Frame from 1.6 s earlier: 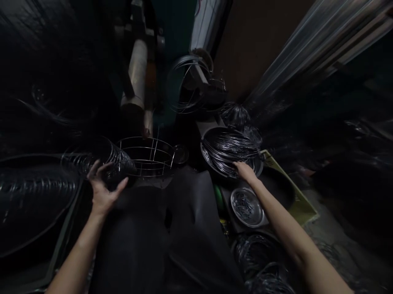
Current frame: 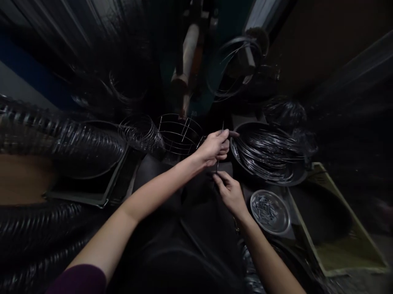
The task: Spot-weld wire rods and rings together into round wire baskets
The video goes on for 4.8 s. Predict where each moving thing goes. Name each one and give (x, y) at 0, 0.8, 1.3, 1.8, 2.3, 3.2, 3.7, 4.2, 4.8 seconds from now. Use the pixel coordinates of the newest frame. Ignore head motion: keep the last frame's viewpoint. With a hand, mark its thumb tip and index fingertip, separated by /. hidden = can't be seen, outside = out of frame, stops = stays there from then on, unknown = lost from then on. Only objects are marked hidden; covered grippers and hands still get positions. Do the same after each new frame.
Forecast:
round wire basket frame: (180, 136) (180, 137) (177, 133) (176, 132) (176, 133) (179, 176) (181, 189) (177, 188) (179, 187)
curved double-wire handle: (220, 151) (193, 107) (183, 109) (182, 109) (183, 113) (180, 139) (180, 147) (188, 147) (211, 161)
left hand: (231, 129)/(240, 135) (167, 135)/(168, 119) (166, 134)/(166, 118) (165, 131)/(165, 117) (165, 132)/(165, 117) (156, 153)/(165, 148) (182, 155)/(193, 157) (195, 154)/(203, 157) (206, 144)/(206, 148)
right hand: (215, 173)/(211, 174) (190, 100)/(193, 103) (180, 99)/(185, 103) (179, 99)/(186, 102) (181, 100)/(186, 103) (196, 148)/(191, 144) (183, 143)/(178, 138) (184, 177)/(180, 171) (192, 187)/(192, 194)

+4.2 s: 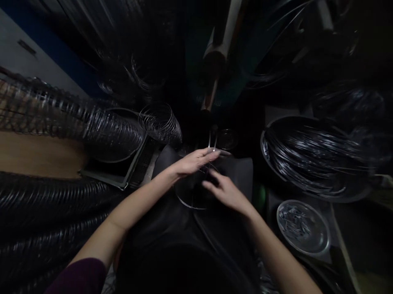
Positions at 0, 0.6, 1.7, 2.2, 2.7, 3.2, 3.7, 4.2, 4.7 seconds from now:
round wire basket frame: (195, 186) (196, 182) (194, 182) (200, 183) (204, 142) (202, 122) (204, 120) (204, 120) (200, 121)
curved double-wire handle: (212, 143) (237, 160) (225, 142) (211, 142) (221, 94) (216, 92) stops
left hand: (222, 153)/(231, 156) (232, 139)/(231, 143) (190, 205)/(201, 185) (192, 192)/(195, 174) (197, 146)/(197, 129) (199, 126)/(196, 108) (199, 121)/(193, 101) (197, 119)/(192, 98) (193, 119)/(182, 97)
right hand: (204, 175)/(199, 168) (213, 189)/(212, 196) (213, 168)/(213, 170) (197, 168)/(203, 163) (209, 104)/(217, 108) (207, 88)/(216, 92) (208, 86)/(218, 90) (215, 79)/(223, 88) (210, 82)/(219, 88)

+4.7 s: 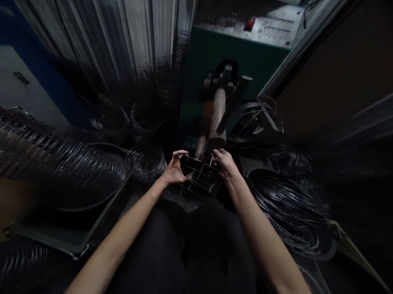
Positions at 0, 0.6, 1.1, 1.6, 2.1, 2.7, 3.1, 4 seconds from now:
round wire basket frame: (200, 176) (196, 173) (199, 179) (196, 220) (197, 290) outside outside (196, 264)
curved double-wire handle: (214, 154) (211, 152) (215, 153) (198, 181) (214, 194) (201, 199) (200, 194) (204, 160)
left hand: (192, 172)/(185, 153) (189, 170)/(181, 150) (191, 176)/(185, 156) (189, 194)/(192, 186) (201, 195)/(199, 198) (189, 201)/(192, 195) (192, 195)/(195, 187) (192, 162)/(195, 158)
right hand: (210, 146)/(215, 150) (204, 144)/(210, 149) (211, 140)/(217, 144) (191, 211)/(187, 210) (232, 211)/(225, 201) (222, 216)/(213, 199) (217, 205)/(205, 190) (214, 168)/(210, 165)

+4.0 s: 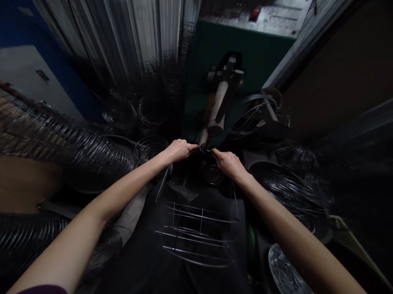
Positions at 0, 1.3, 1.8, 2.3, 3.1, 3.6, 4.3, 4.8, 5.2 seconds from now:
round wire basket frame: (195, 234) (201, 242) (184, 215) (181, 193) (183, 173) (177, 168) (176, 167) stops
curved double-wire handle: (205, 149) (206, 161) (220, 156) (217, 150) (209, 162) (202, 160) (200, 158) (200, 155) (197, 151)
short wire pin: hidden hidden hidden hidden (220, 168) (207, 158) (206, 155) (206, 152) hidden
left hand: (194, 151)/(197, 148) (186, 163)/(187, 161) (160, 194)/(167, 197) (161, 174)/(168, 180) (168, 160)/(168, 159) (162, 155)/(164, 159) (163, 150)/(165, 154) (164, 150)/(166, 153) (163, 146)/(164, 150)
right hand: (214, 157)/(210, 154) (226, 176)/(224, 180) (246, 195)/(240, 187) (285, 263)/(286, 261) (222, 170)/(221, 173) (208, 160)/(210, 163) (206, 157)/(209, 159) (207, 155)/(208, 157) (212, 161)/(213, 165)

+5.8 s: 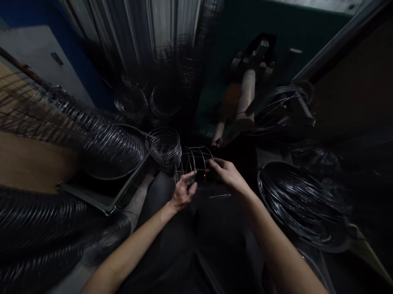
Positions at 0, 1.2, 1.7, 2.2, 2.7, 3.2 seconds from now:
round wire basket frame: (192, 166) (199, 170) (198, 167) (195, 162) stops
curved double-wire handle: (215, 176) (226, 160) (227, 160) (221, 154) (220, 153) (218, 151)
short wire pin: hidden hidden (233, 171) (226, 154) (225, 151) (224, 149)
left hand: (194, 185)/(192, 173) (186, 161)/(190, 169) (183, 160)/(188, 169) (180, 155)/(186, 165) (181, 153)/(187, 162) (183, 147)/(188, 157)
right hand: (210, 161)/(207, 164) (298, 275)/(292, 274) (236, 173)/(234, 174) (229, 154)/(228, 160) (226, 151)/(228, 156) (225, 147)/(228, 152)

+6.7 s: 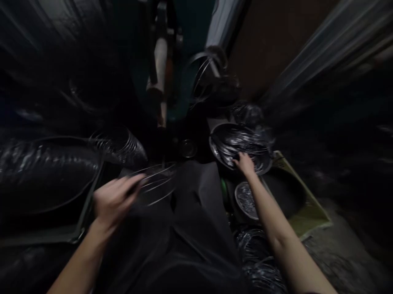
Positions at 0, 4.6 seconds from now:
round wire basket frame: (154, 185) (148, 211)
left hand: (157, 173)/(158, 170) (162, 223)/(171, 205)
right hand: (236, 159)/(239, 155) (167, 177)/(168, 176)

